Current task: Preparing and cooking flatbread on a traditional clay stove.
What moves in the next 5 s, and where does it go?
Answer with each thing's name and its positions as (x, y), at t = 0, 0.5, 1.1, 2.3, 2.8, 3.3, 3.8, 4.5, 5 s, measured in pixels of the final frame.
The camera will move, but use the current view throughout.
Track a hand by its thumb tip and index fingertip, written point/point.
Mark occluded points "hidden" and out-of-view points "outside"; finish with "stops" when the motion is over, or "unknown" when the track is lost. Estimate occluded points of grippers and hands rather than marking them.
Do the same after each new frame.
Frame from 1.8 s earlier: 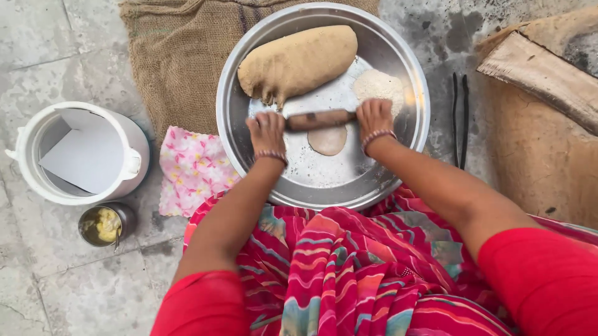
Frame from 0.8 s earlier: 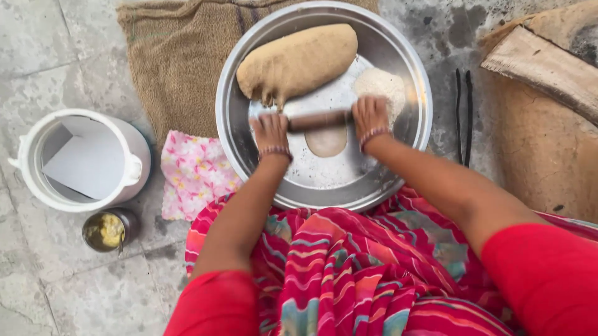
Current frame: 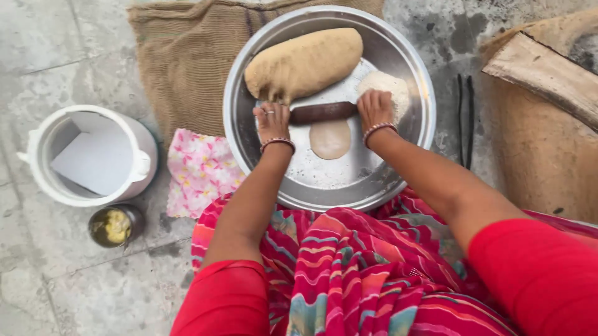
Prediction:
wooden rolling pin: (323, 113) (334, 156) (339, 162) (335, 159) (324, 130) (328, 118) (331, 137) (326, 132) (319, 123)
round flatbread: (330, 138) (330, 129) (374, 94) (371, 91) (331, 131) stops
left hand: (278, 122)/(281, 103) (296, 161)/(300, 158) (297, 167)/(306, 163) (295, 164)/(302, 158) (289, 145)/(290, 142) (283, 129)/(284, 113) (290, 149)/(289, 133) (287, 145)/(287, 132) (275, 133)/(276, 118)
right hand: (372, 118)/(369, 103) (347, 122)/(348, 106) (392, 92)/(395, 83) (374, 94)/(379, 83) (370, 132)/(365, 118) (374, 115)/(373, 98) (371, 130)/(371, 113) (369, 130)/(368, 117) (366, 123)/(366, 110)

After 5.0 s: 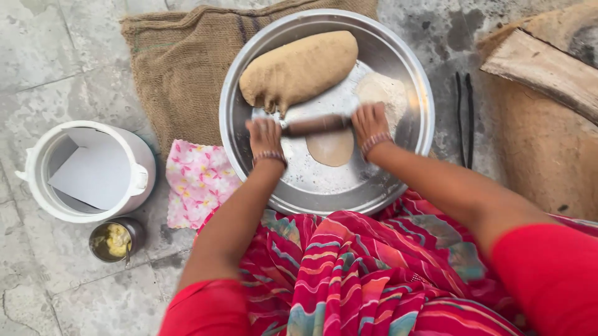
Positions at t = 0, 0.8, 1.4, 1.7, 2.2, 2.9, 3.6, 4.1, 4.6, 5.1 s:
wooden rolling pin: (316, 126) (314, 136) (336, 173) (336, 169) (333, 169) (325, 122) (331, 147) (326, 134) (318, 121) (321, 120)
left hand: (273, 137)/(273, 122) (266, 128)/(270, 107) (294, 169)/(302, 168) (294, 169)/(302, 167) (295, 171)/(300, 168) (283, 139)/(284, 125) (293, 165)/(291, 151) (285, 151)/(288, 136) (277, 136)/(280, 120) (276, 131)/(276, 116)
right hand: (363, 126)/(363, 114) (355, 151)/(355, 137) (334, 124)/(337, 118) (350, 122)/(347, 116) (349, 147)/(339, 135) (370, 121)/(364, 103) (373, 145)/(372, 129) (371, 136)/(370, 125) (359, 122)/(361, 108) (368, 117)/(367, 101)

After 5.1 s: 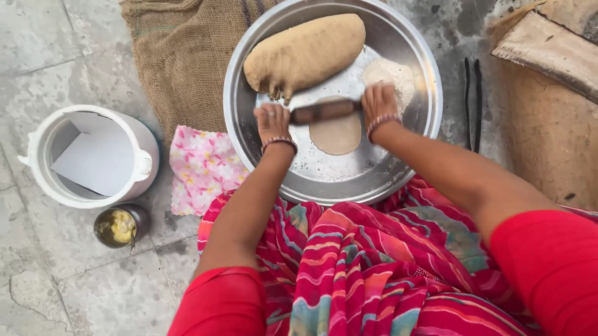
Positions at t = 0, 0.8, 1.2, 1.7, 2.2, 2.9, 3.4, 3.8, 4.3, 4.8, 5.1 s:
wooden rolling pin: (324, 111) (337, 160) (332, 160) (321, 110) (321, 112) (337, 135) (332, 124) (330, 122) (328, 118) (334, 124) (328, 123)
round flatbread: (335, 127) (331, 124) (321, 105) (328, 112) stops
left hand: (279, 124)/(278, 108) (297, 161)/(300, 158) (296, 162)/(298, 160) (285, 124)/(283, 118) (281, 131)/(281, 112) (297, 152)/(300, 141) (287, 138)/(291, 122) (281, 139)/(282, 125) (286, 128)/(287, 112) (293, 133)/(296, 120) (274, 129)/(272, 114)
right hand: (373, 108)/(372, 92) (336, 111)/(336, 106) (337, 116)/(322, 107) (362, 102)/(360, 94) (366, 112)/(365, 96) (387, 137)/(383, 122) (378, 125)/(378, 111) (374, 113)/(375, 98) (373, 114)/(372, 100) (376, 117)/(378, 101) (371, 121)/(372, 104)

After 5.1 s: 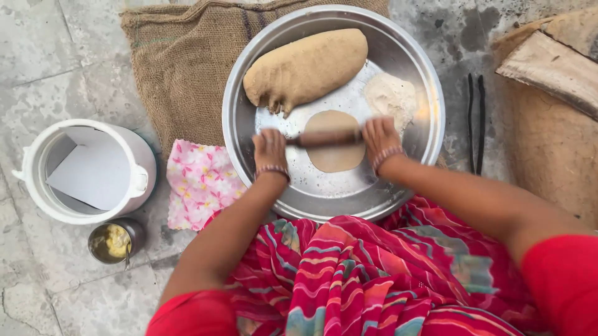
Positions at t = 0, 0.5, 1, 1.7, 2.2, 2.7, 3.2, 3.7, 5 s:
wooden rolling pin: (328, 138) (329, 151) (317, 159) (339, 185) (334, 174) (333, 147) (327, 131) (340, 167) (340, 181)
left hand: (275, 143)/(273, 128) (285, 157)/(283, 141) (280, 152)/(280, 144) (298, 181)/(306, 179) (297, 177)/(299, 173) (295, 167)/(293, 154) (283, 146)/(284, 132) (300, 176)/(299, 164) (300, 178)/(306, 175)
right hand: (369, 136)/(370, 120) (373, 150)/(374, 133) (366, 168)/(365, 162) (340, 128)/(334, 116) (327, 164)/(323, 156) (369, 133)/(367, 118) (371, 132)/(369, 112) (386, 164)/(386, 151) (344, 119)/(347, 111)

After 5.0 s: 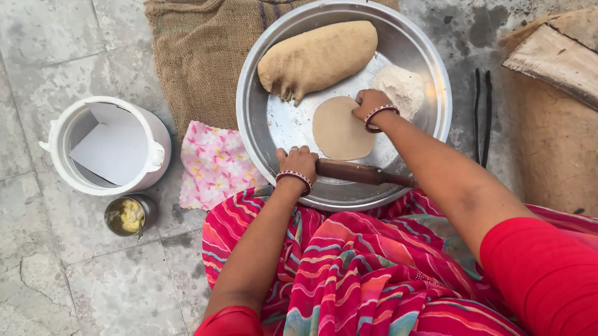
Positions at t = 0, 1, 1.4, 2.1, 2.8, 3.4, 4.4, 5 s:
wooden rolling pin: (349, 172) (338, 150) (348, 150) (331, 111) (321, 141) (273, 102) (305, 90) (305, 90)
round flatbread: (343, 128) (344, 128) (344, 128) (344, 128) (344, 128) (345, 126) (365, 110) outside
left hand: (308, 167)/(315, 164) (301, 157)/(301, 153) (313, 165)/(310, 152) (280, 123)/(276, 106) (282, 143)/(286, 138) (296, 145)/(277, 135) (333, 107)/(356, 93) outside
right hand: (356, 109)/(359, 100) (372, 166)/(370, 140) (386, 147)/(386, 127) (374, 117)/(375, 97) (374, 156)/(369, 133) (354, 98)/(349, 89) (368, 153)/(356, 138) outside

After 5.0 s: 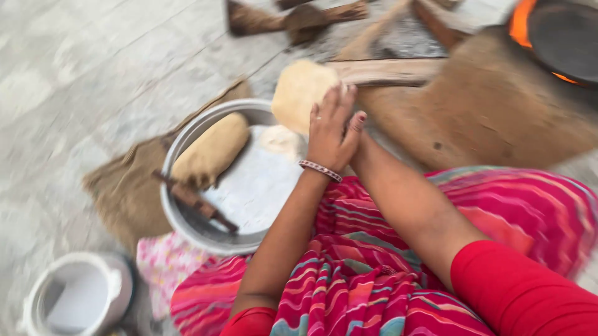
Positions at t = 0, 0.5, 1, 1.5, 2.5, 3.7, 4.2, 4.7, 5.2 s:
round flatbread: (305, 95) (474, 8) outside (490, 49) (491, 14) hidden hidden hidden hidden
large log of dough: (211, 151) (211, 151) (211, 151) (211, 151) (211, 151) (211, 151) (211, 151) (190, 163) (171, 175)
left hand: (362, 119)/(351, 90) (509, 60)/(492, 20) (594, 57)/(567, 27) (521, 60)/(518, 70) (520, 63)/(522, 69) (191, 187)/(204, 169) (225, 207)/(203, 201) (243, 230)/(224, 216) (234, 227)/(220, 218)
right hand: (333, 76)/(309, 72) (482, 16)/(445, 15) outside (506, 6)/(500, 23) outside (208, 183)/(203, 175) (201, 193)/(179, 174) (203, 194)/(191, 193) (205, 201)/(191, 197)

